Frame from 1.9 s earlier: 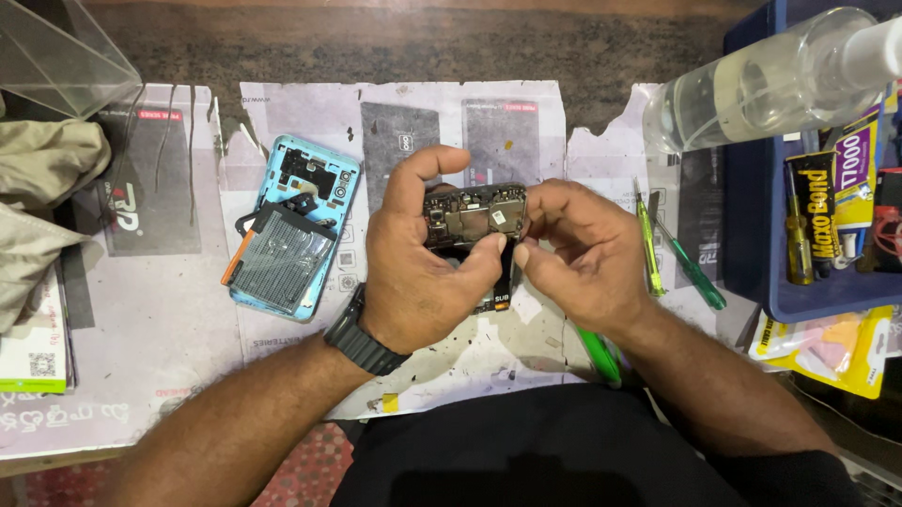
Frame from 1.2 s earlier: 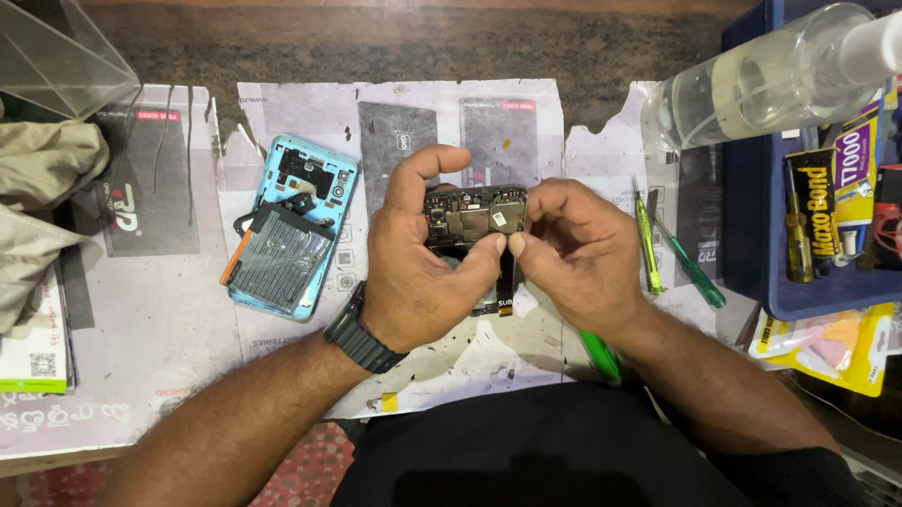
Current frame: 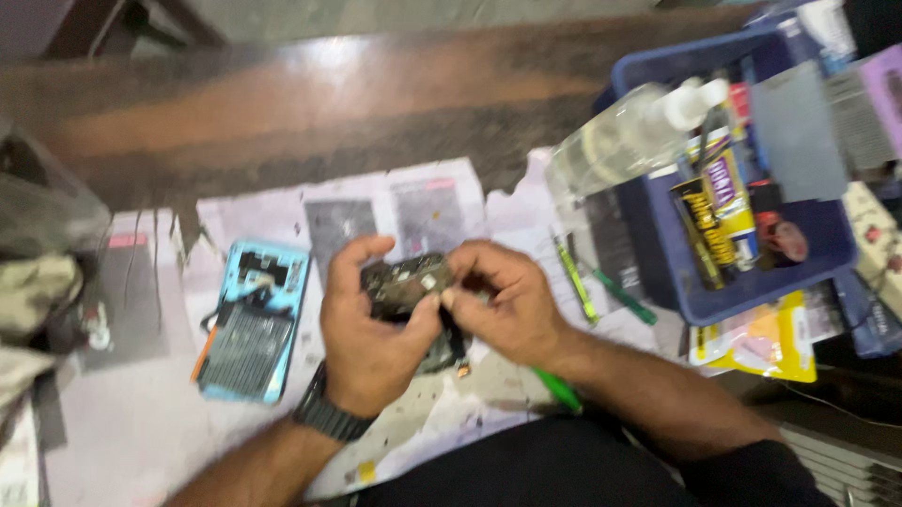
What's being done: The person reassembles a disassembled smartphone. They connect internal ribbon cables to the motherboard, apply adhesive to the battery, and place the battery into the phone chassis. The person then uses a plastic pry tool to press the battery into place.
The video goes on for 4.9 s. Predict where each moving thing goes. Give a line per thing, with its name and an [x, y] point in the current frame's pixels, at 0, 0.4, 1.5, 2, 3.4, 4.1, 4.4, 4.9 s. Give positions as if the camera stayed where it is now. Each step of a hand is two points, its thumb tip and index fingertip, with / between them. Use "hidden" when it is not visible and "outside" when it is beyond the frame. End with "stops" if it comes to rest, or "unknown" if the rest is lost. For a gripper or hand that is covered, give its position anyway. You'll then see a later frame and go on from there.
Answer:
open smartphone chassis with motherboard: [417, 310] [420, 318] [411, 313] [412, 314] [389, 300] [448, 318] [454, 291] [459, 318]
left hand: [434, 302]/[390, 241] [416, 301]/[386, 237] [428, 302]/[386, 239] [429, 302]/[388, 241] [399, 278]/[351, 232] [428, 310]/[415, 261] [429, 292]/[424, 290] [446, 323]/[435, 281]
right hand: [451, 300]/[448, 287] [458, 301]/[440, 274] [448, 308]/[427, 288] [447, 302]/[431, 290] [439, 353]/[423, 305] [492, 323]/[479, 316] [500, 295]/[487, 260] [479, 308]/[471, 303]

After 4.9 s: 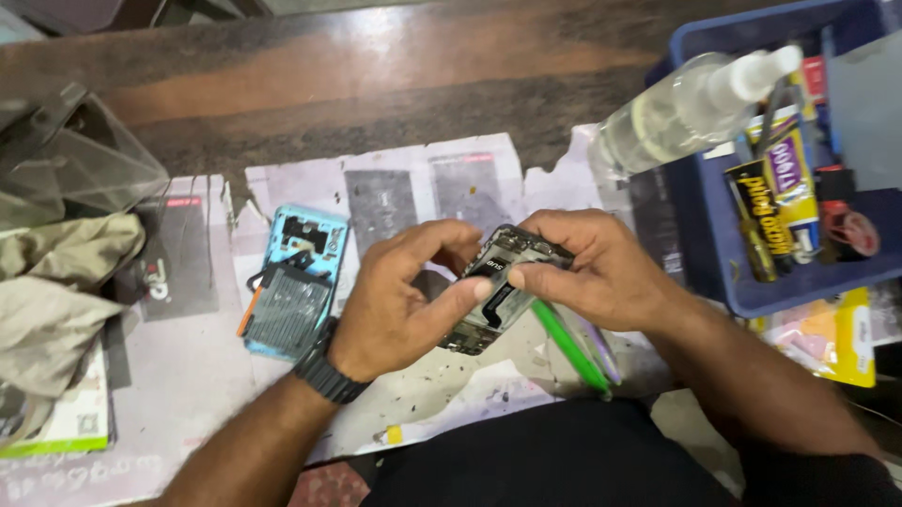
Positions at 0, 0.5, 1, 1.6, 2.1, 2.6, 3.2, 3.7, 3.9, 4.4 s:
open smartphone chassis with motherboard: [498, 286] [494, 284] [484, 285] stops
left hand: [484, 289]/[476, 246] [485, 266]/[485, 252] [477, 256]/[482, 245] [475, 257]/[478, 245] [471, 258]/[476, 244] stops
right hand: [519, 278]/[511, 272] [507, 276]/[497, 267] [499, 265]/[496, 213] [493, 262]/[478, 228] [489, 265]/[484, 227] [488, 244]/[486, 222] [481, 249]/[476, 235] [478, 252]/[472, 240] [476, 251]/[473, 240] [488, 253]/[493, 223]

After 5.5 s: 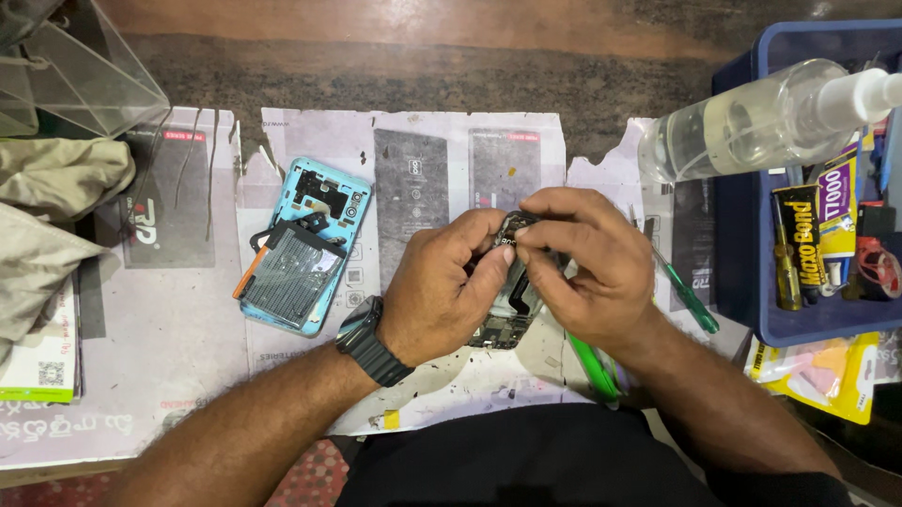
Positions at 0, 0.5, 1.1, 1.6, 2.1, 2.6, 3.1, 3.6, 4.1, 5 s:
left hand: [505, 252]/[511, 232] [506, 250]/[512, 232] [510, 250]/[516, 230] [505, 247]/[514, 232] [503, 240]/[503, 238] [503, 246]/[508, 242] [504, 248]/[508, 242] [508, 218]/[512, 221] [503, 216]/[506, 214] [499, 229]/[505, 215]
right hand: [520, 245]/[526, 233] [526, 253]/[522, 244] [534, 235]/[543, 213] [531, 238]/[541, 216] [526, 250]/[538, 222] [525, 250]/[537, 220] [524, 249]/[534, 218] [514, 218]/[522, 189] [511, 219]/[524, 194] [521, 237]/[521, 206]

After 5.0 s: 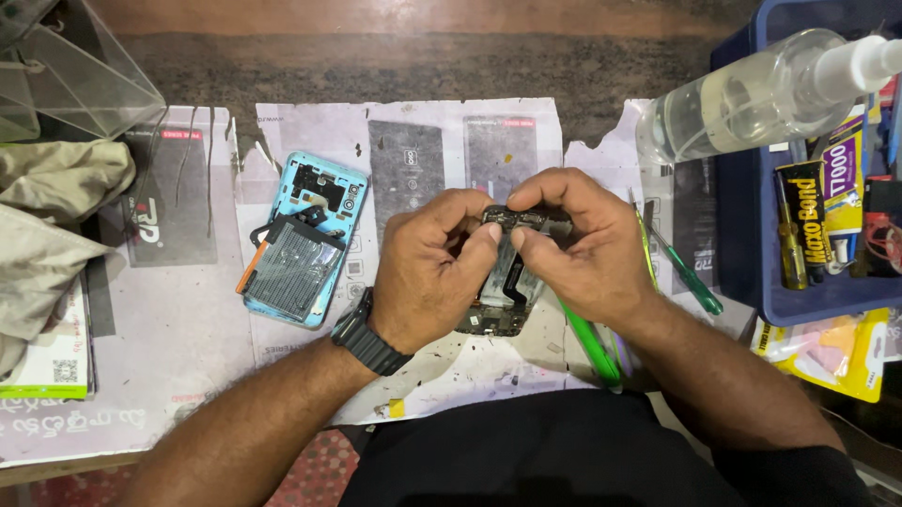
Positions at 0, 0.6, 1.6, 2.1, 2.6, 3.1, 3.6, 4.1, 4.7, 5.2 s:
open smartphone chassis with motherboard: [507, 272] [512, 267] [504, 275] [516, 269] [521, 257] [518, 258] [515, 251] [502, 250] [495, 265] [495, 266]
left hand: [492, 230]/[498, 215] [489, 229]/[500, 214] [493, 228]/[495, 221] [498, 247]/[507, 206] [497, 241]/[505, 217] [495, 240]/[505, 216] [488, 236]/[497, 208] [498, 219]/[494, 205] [501, 226]/[498, 216] [499, 227]/[498, 217]
right hand: [516, 236]/[514, 205] [512, 229]/[516, 200] [510, 235]/[507, 203] [529, 219]/[523, 189] [516, 230]/[528, 175] [522, 213]/[524, 181] [540, 221]/[529, 174] [531, 229]/[516, 185] [530, 216]/[506, 208] [530, 215]/[509, 207]

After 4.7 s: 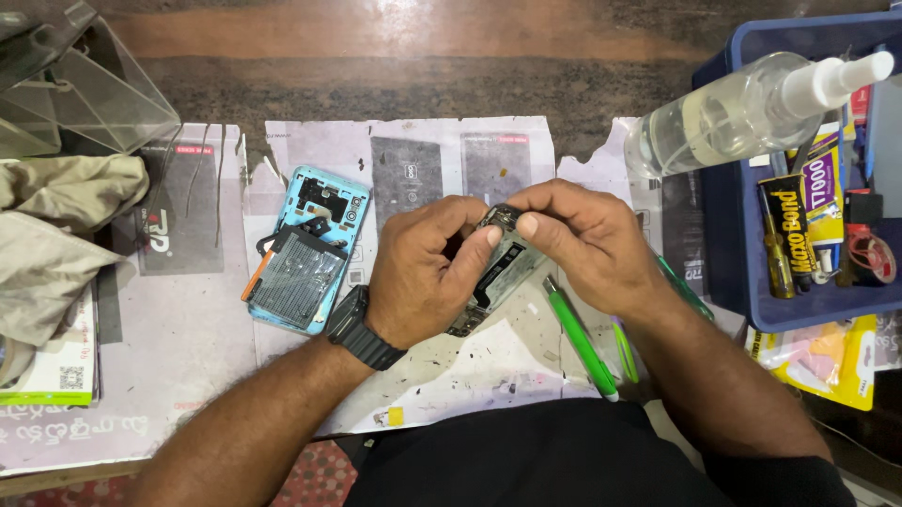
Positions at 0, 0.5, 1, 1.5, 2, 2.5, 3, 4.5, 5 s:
open smartphone chassis with motherboard: [492, 269] [491, 270] [491, 272] [493, 262] [498, 264] [525, 170] [474, 165] [470, 277] [470, 277]
black phone battery with orange tab: [296, 277] [296, 277] [296, 277] [296, 277] [296, 277] [296, 277] [296, 277] [296, 277] [269, 263]
left hand: [497, 232]/[494, 222] [496, 232]/[494, 224] [499, 230]/[494, 223] [497, 227]/[494, 222] [502, 232]/[498, 230] [388, 189]/[468, 152] [464, 181]/[479, 160] unknown
right hand: [524, 223]/[501, 216] [524, 222]/[504, 215] [522, 223]/[506, 218] [533, 211]/[514, 203] [521, 215]/[514, 207] [628, 146]/[614, 132] [585, 215]/[578, 186] [247, 330]/[249, 267] [246, 331]/[228, 245]

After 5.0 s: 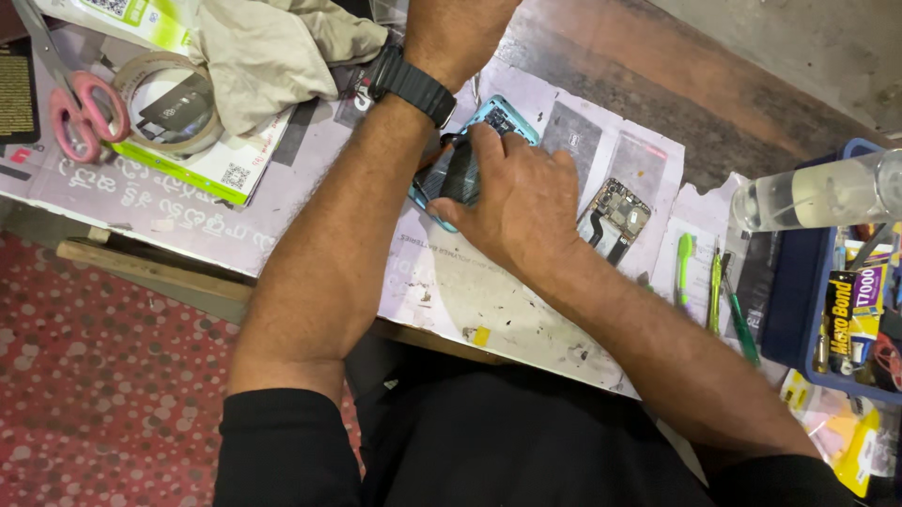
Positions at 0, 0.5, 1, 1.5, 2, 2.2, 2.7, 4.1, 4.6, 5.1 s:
black phone battery with orange tab: [451, 175] [486, 160] [639, 227] [641, 237] [637, 238] [635, 237] [635, 236] [610, 183] [602, 191] [613, 199]
right hand: [440, 213]/[479, 134] [518, 148]/[530, 102] [723, 208]/[723, 183] [719, 247]/[721, 207] [722, 241]/[719, 208] [720, 243]/[717, 211] [721, 240]/[716, 211] outside outside outside

